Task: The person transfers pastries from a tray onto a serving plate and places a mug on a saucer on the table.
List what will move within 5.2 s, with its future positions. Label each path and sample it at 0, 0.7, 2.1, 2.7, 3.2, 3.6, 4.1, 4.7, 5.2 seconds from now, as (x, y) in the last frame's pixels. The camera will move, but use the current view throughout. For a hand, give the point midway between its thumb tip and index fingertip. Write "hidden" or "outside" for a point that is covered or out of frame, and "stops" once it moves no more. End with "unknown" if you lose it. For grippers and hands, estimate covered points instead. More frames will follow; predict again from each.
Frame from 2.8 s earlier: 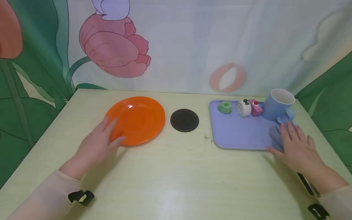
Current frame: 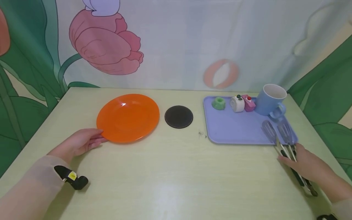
metal serving tongs: (284, 149) (292, 144) (290, 142) (285, 140) (284, 140) (285, 139) (283, 138) (281, 139) (280, 138)
right hand: (281, 146) (285, 146) (285, 148) (282, 145) (280, 144) (280, 144) (278, 142) (276, 141) (275, 141)

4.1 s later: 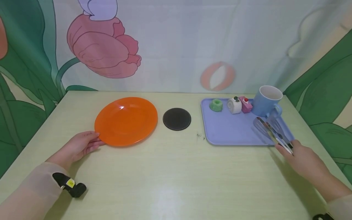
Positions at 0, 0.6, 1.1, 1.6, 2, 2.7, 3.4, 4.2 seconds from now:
metal serving tongs: (278, 137) (276, 138) (275, 137) (274, 137) (273, 137) (271, 137) (264, 135) (258, 132)
right hand: (275, 143) (274, 142) (273, 142) (272, 141) (270, 140) (269, 141) (263, 139) (257, 136)

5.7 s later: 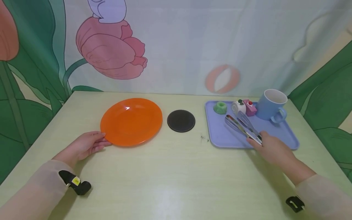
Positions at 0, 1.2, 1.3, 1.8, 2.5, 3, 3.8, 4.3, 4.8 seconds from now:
metal serving tongs: (247, 130) (245, 128) (244, 128) (244, 128) (242, 127) (241, 127) (239, 126) (239, 124) (237, 122)
right hand: (248, 134) (245, 133) (244, 133) (244, 133) (242, 132) (242, 132) (241, 129) (240, 129) (238, 127)

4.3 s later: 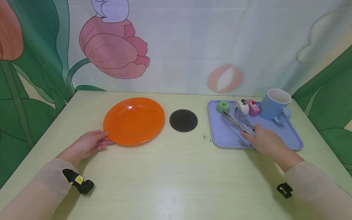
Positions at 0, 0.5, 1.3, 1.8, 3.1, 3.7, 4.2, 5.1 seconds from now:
metal serving tongs: (242, 124) (240, 122) (238, 121) (238, 120) (235, 117) (233, 115) stops
right hand: (243, 129) (241, 127) (239, 127) (239, 126) (236, 123) (235, 121) stops

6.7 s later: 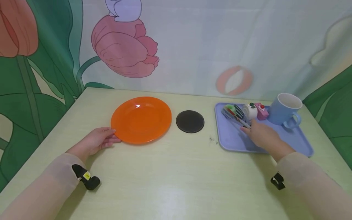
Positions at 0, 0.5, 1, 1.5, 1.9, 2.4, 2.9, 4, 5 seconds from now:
metal serving tongs: (239, 119) (240, 118) (239, 118) (240, 119) (241, 119) (239, 118) (237, 117) (231, 118) (223, 118)
green round pastry: (230, 109) (231, 109) (231, 109) (232, 109) (231, 110) (230, 109) (227, 108) (220, 108) (212, 108)
right hand: (241, 125) (241, 125) (241, 125) (243, 125) (242, 127) (241, 126) (239, 124) (234, 127) (227, 124)

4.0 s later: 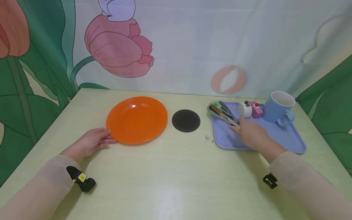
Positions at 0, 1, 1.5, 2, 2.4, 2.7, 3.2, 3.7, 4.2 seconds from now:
metal serving tongs: (226, 117) (218, 116) (212, 116) (207, 115) (203, 115) (201, 116) (199, 116) (198, 117) (193, 118)
green round pastry: (216, 107) (207, 107) (201, 106) (195, 106) (191, 107) (189, 107) (187, 108) (186, 109) (182, 109)
right hand: (230, 125) (223, 123) (217, 123) (213, 123) (209, 122) (207, 123) (206, 126) (205, 127) (201, 128)

